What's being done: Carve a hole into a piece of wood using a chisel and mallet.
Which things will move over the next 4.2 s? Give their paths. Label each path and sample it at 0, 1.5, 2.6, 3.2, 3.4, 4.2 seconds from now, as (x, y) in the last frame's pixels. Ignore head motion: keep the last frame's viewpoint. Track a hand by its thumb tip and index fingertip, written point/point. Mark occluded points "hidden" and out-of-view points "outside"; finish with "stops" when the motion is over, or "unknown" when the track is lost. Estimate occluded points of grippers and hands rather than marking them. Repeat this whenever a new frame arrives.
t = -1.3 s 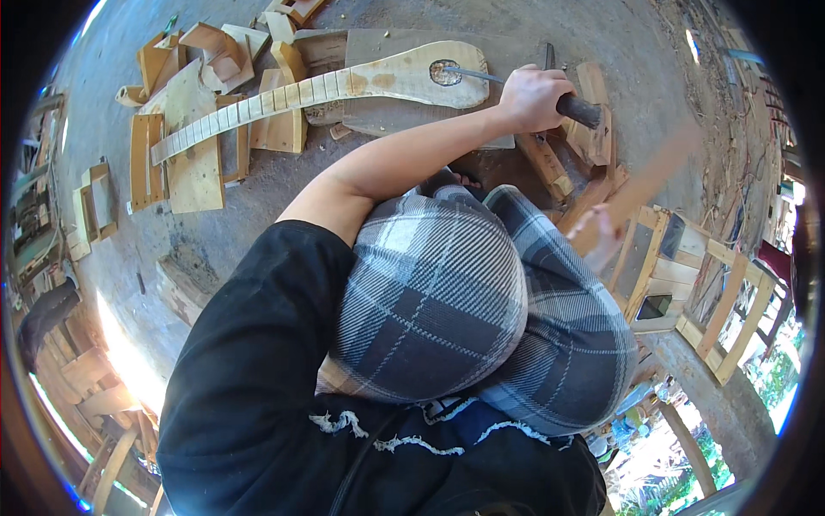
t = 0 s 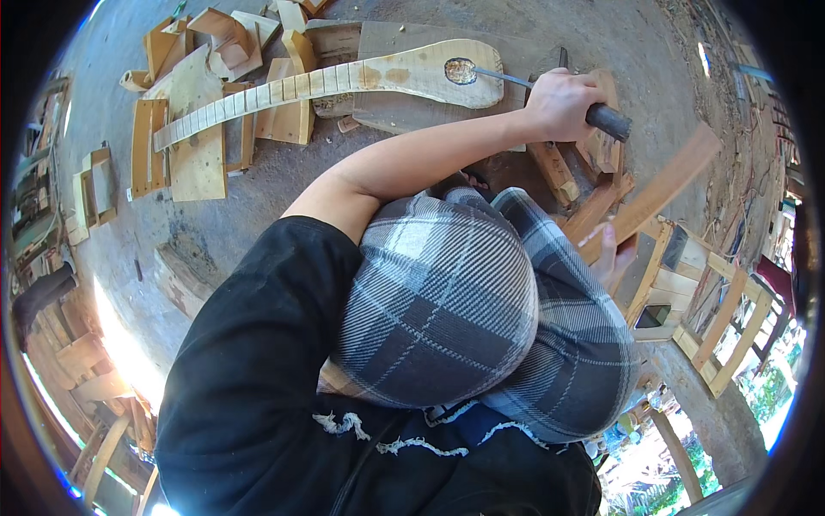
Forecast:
dark-handled chisel: (567, 102) (557, 46) (568, 61) (562, 62) (561, 62) (565, 69)
long wooden stick mallet: (651, 196) (671, 210) (647, 167) (690, 200) (619, 148) (645, 172)
left hand: (590, 122)/(599, 110) (583, 52)/(575, 29) (590, 68)/(584, 48) (588, 71)/(585, 54) (583, 70)/(579, 53) (591, 78)/(589, 63)
right hand: (615, 228)/(619, 217) (617, 229)/(629, 214) (611, 192)/(616, 180) (645, 199)/(639, 188) (617, 174)/(622, 168) (635, 179)/(629, 176)

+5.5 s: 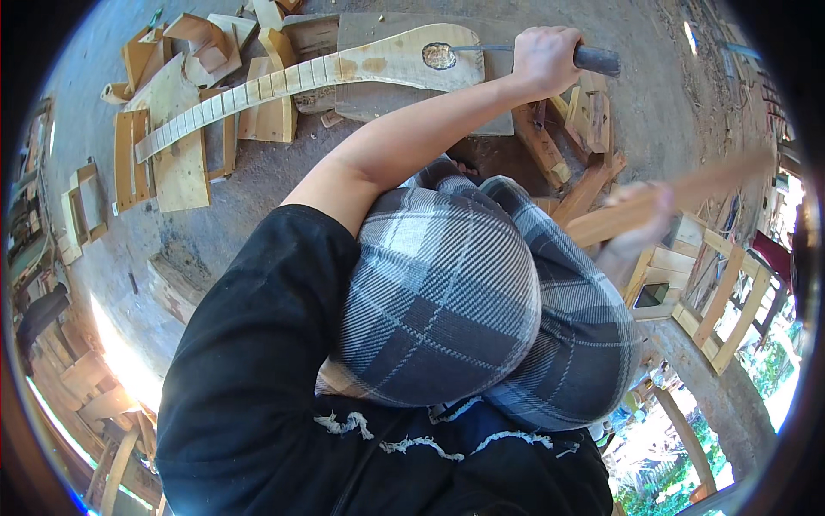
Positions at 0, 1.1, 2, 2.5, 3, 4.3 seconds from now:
dark-handled chisel: (552, 53) (541, 52) (541, 55) (545, 56) (536, 56) (528, 49)
long wooden stick mallet: (670, 197) (634, 164) (675, 193) (601, 151) (607, 154) (645, 166)
left hand: (577, 61)/(575, 46) (566, 65)/(569, 51) (573, 71)/(571, 55) (568, 68)/(569, 57) (563, 73)/(563, 58) (562, 68)/(558, 51)
right hand: (650, 181)/(635, 171) (629, 177)/(619, 176) (660, 186)/(644, 175) (619, 172)/(604, 170) (608, 168)/(601, 166) (621, 162)/(615, 157)

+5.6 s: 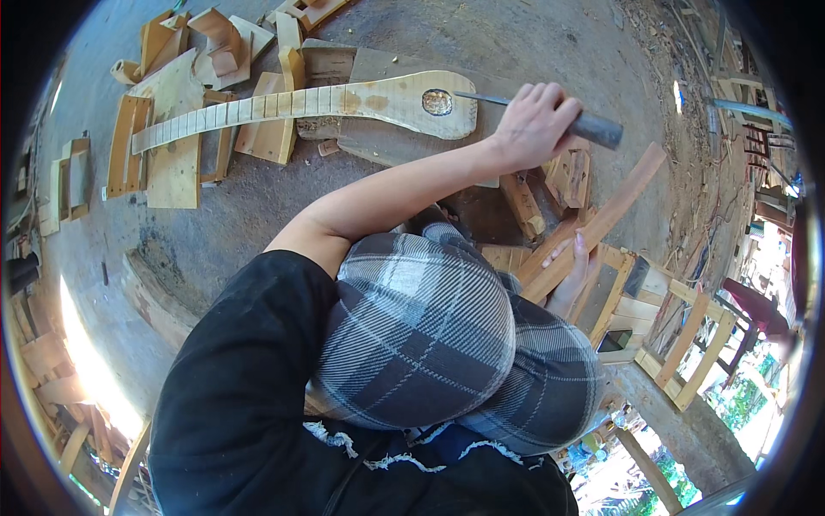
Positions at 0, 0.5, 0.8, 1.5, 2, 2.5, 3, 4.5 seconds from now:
dark-handled chisel: (552, 115) (541, 103) (538, 99) (531, 95) (528, 92) (532, 96) (522, 96) (517, 87)
long wooden stick mallet: (599, 224) (598, 224) (601, 225) (608, 189) (650, 206) (607, 179) (585, 177) (582, 163)
left hand: (572, 141)/(580, 112) (560, 121)/(563, 91) (558, 118)/(559, 89) (565, 113)/(557, 89) (565, 109)/(554, 85) (564, 110)/(550, 88) (561, 115)/(545, 91) (555, 102)/(536, 79)
right hand: (580, 238)/(577, 229) (577, 237)/(575, 229) (580, 239)/(578, 230) (603, 203)/(606, 196) (637, 206)/(626, 195) (617, 187)/(604, 183) (590, 183)/(582, 188) (589, 167)/(584, 173)

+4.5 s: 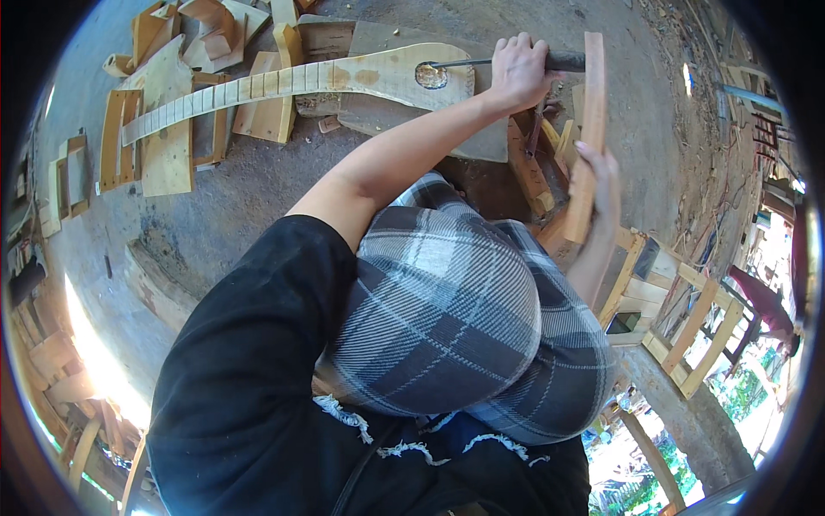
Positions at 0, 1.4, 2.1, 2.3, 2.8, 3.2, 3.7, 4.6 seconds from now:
dark-handled chisel: (521, 61) (498, 26) (478, 42) outside (506, 93) (515, 110) (527, 112) (520, 98)
long wooden stick mallet: (590, 139) (663, 207) (637, 199) (649, 194) (638, 188) (629, 185) (632, 181) (631, 211)
left hand: (561, 76)/(540, 52) (533, 31)/(504, 17) (509, 62)/(503, 53) outside (521, 112)/(530, 89) (527, 128)/(544, 114) (536, 133)/(556, 118) (537, 113)/(549, 93)
right hand: (598, 144)/(593, 149) (635, 222)/(642, 202) (613, 212)/(615, 191) (622, 201)/(618, 183) (619, 202)/(608, 184) (617, 201)/(603, 185) (617, 199)/(607, 183) (611, 227)/(626, 219)

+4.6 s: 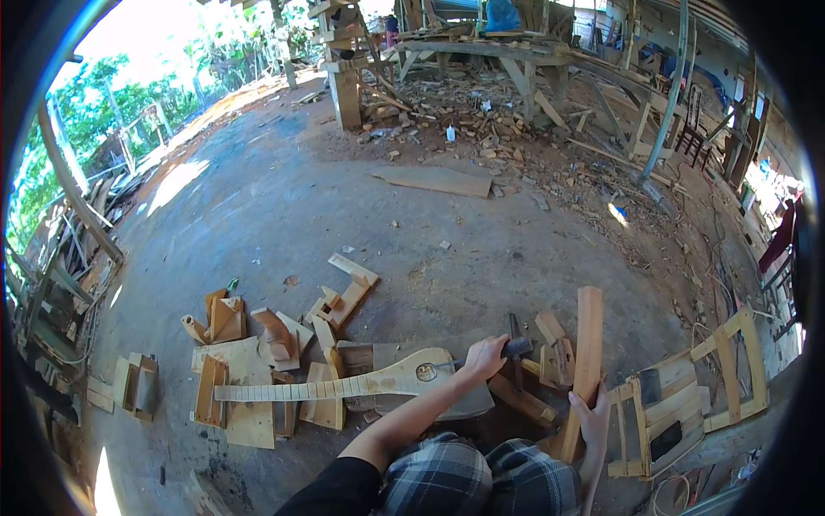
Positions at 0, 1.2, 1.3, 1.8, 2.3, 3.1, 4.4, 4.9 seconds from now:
dark-handled chisel: (490, 356) (493, 346) (494, 348) (494, 346) (490, 347) (489, 349) (470, 332) (372, 325)
long wooden stick mallet: (585, 374) (592, 364) (589, 363) (601, 375) (541, 381) (540, 390) (558, 390) (555, 385)
left hand: (505, 359)/(507, 341) (506, 352)/(509, 333) (506, 354)/(510, 334) (507, 350)/(508, 334) (503, 351)/(505, 335) (502, 354)/(505, 339) (486, 331)/(481, 319) (377, 304)/(373, 296)
right hand: (574, 395)/(589, 381) (578, 390)/(589, 378) (575, 390)/(588, 378) (579, 392)/(582, 389) (546, 395)/(541, 400) (550, 394)/(544, 401) stops

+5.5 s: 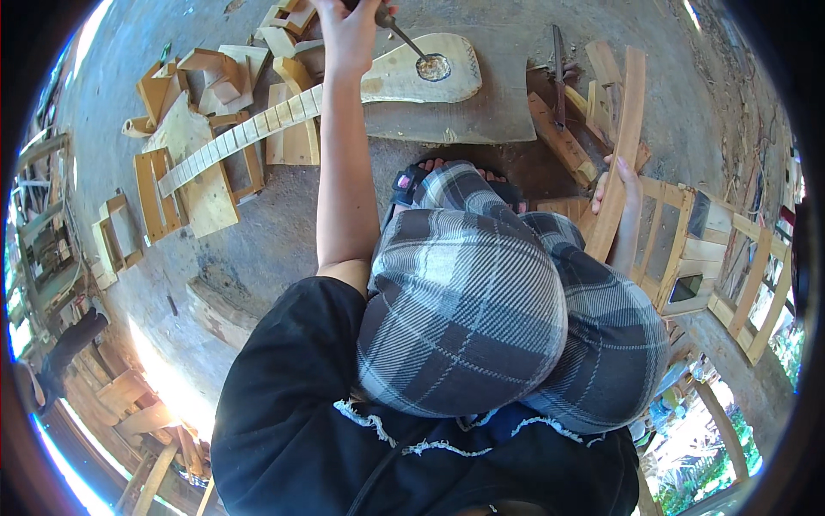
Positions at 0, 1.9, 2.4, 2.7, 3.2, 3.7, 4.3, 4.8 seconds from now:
dark-handled chisel: (379, 15) outside outside outside (383, 2) (381, 9) (533, 85) (548, 88)
long wooden stick mallet: (624, 152) (702, 20) (573, 25) (610, 32) (484, 1) (666, 89) (707, 143) (714, 174)
left hand: outside outside outside outside outside outside (557, 102)/(555, 82) (569, 113)/(568, 91)

